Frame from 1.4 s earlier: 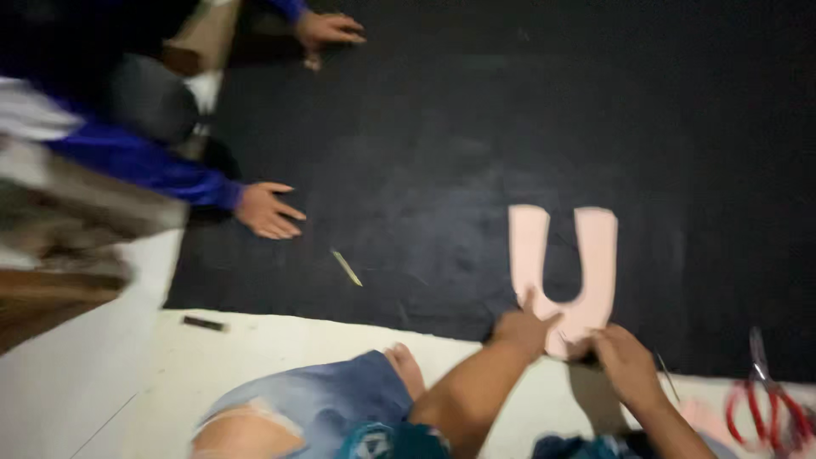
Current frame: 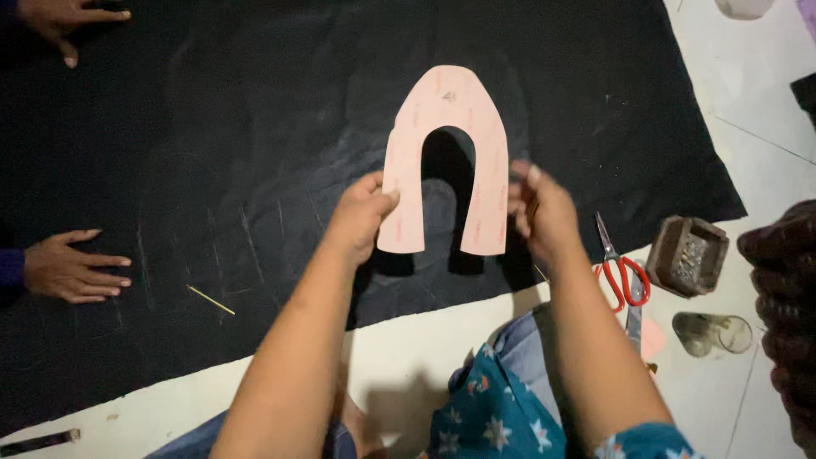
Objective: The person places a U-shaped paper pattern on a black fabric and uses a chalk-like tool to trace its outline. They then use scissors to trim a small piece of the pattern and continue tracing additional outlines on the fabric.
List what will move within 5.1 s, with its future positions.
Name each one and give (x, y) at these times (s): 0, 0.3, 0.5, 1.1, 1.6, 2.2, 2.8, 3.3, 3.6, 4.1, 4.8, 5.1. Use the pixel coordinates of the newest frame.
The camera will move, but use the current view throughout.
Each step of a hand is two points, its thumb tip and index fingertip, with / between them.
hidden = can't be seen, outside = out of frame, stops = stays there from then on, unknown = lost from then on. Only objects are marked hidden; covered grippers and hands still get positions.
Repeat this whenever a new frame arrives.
pink U-shaped paper pattern: (447, 112) (480, 122) (486, 125) (440, 135) (447, 132) (444, 130) (447, 124) stops
slim dark pen refill case: (38, 442) (38, 442) (38, 442) (38, 442) (38, 442) (38, 442) (38, 442) (38, 442) (38, 442) (58, 432) (83, 419) (132, 307)
thin yellow marking refill: hidden hidden hidden (523, 208) (529, 207) hidden hidden (407, 234) stops
left hand: (400, 192)/(406, 174) (413, 209)/(395, 193) (393, 264)/(383, 235) (424, 283)/(419, 247) (426, 279)/(424, 241) (396, 290)/(394, 260) (261, 283)/(241, 252) (278, 332)/(265, 306) (253, 330)/(243, 316) (42, 321)/(45, 321) (89, 384)/(94, 387) (142, 323)/(138, 334)
right hand: (531, 172)/(512, 168) (520, 195)/(522, 184) (525, 199)/(524, 191) (504, 208)/(506, 200) (510, 208)/(509, 201) (510, 202)/(519, 194) (393, 237)/(403, 221) (454, 235)/(458, 221) (499, 246)/(505, 235) (484, 247)/(488, 238) (381, 250)/(387, 237) (313, 257)/(314, 242)

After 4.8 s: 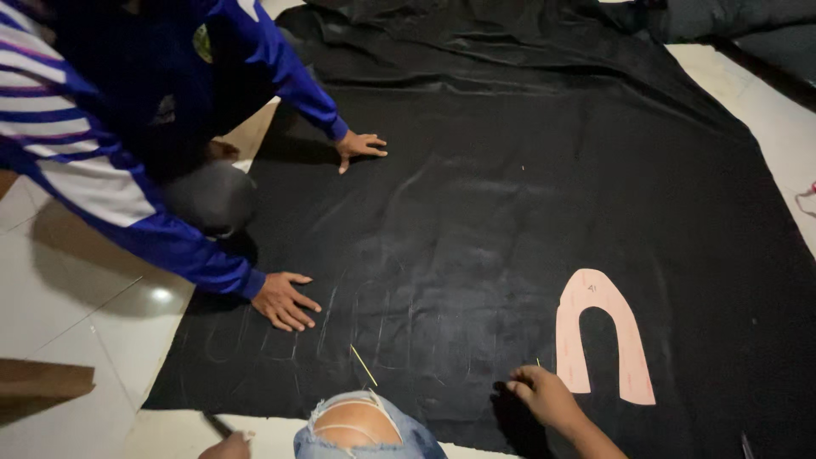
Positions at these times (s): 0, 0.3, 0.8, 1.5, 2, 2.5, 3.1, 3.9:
slim dark pen refill case: (221, 427) (324, 351) (507, 284) (496, 277) (483, 263) (486, 256) (459, 237) (444, 230)
bunch of yellow pen refills: hidden hidden hidden hidden (519, 303) (525, 311) (491, 285) (475, 289)
left hand: (243, 398)/(244, 402) (327, 366)/(321, 374) (511, 316)/(495, 300) (502, 261)/(509, 263) (478, 238)/(485, 246) (511, 277)/(491, 249) (485, 252)/(471, 242) (469, 245)/(457, 231)
right hand: (511, 384)/(515, 374) (475, 368)/(473, 355) (514, 293)/(497, 301) (531, 296)/(503, 291) (531, 308)/(513, 296) (550, 320)/(527, 309) (507, 295)/(503, 286) (487, 302)/(482, 297)

